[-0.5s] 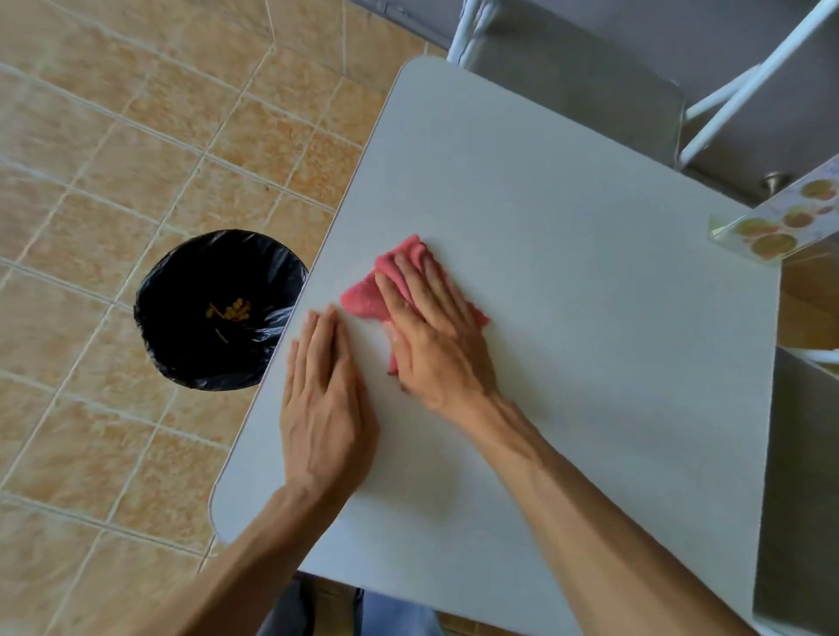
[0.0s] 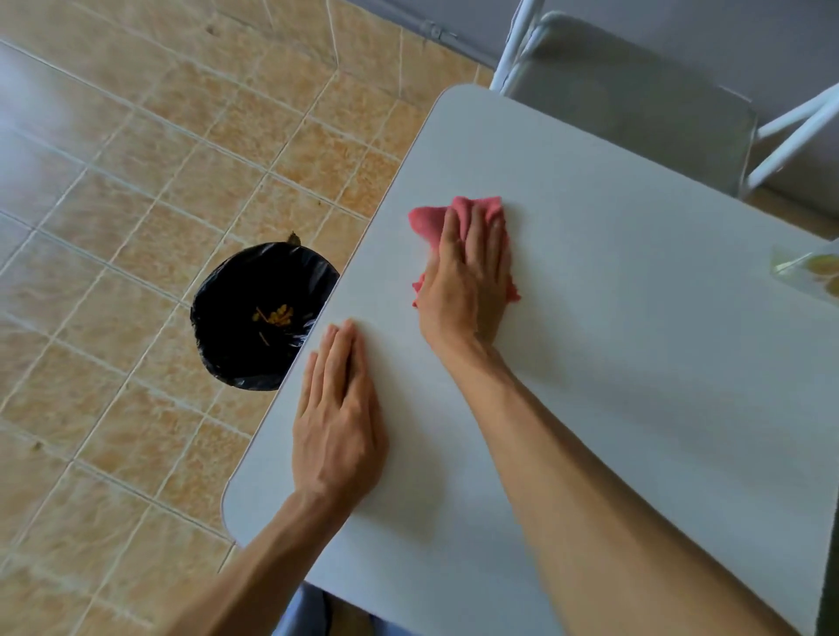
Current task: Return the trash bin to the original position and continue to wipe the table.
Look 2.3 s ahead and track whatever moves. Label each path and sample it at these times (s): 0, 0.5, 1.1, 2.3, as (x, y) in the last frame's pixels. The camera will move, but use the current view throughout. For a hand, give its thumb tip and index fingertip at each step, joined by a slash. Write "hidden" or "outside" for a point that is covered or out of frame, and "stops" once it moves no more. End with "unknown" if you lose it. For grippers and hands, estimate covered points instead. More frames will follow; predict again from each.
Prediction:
pink cleaning cloth: (463, 243) (335, 356) (495, 360) (574, 558)
left hand: (357, 385)/(343, 336) (322, 455)/(301, 399) (330, 459)/(309, 407) (391, 511)/(392, 439)
right hand: (429, 261)/(456, 216) (324, 393)/(306, 333) (448, 389)/(503, 330) (558, 600)/(604, 534)

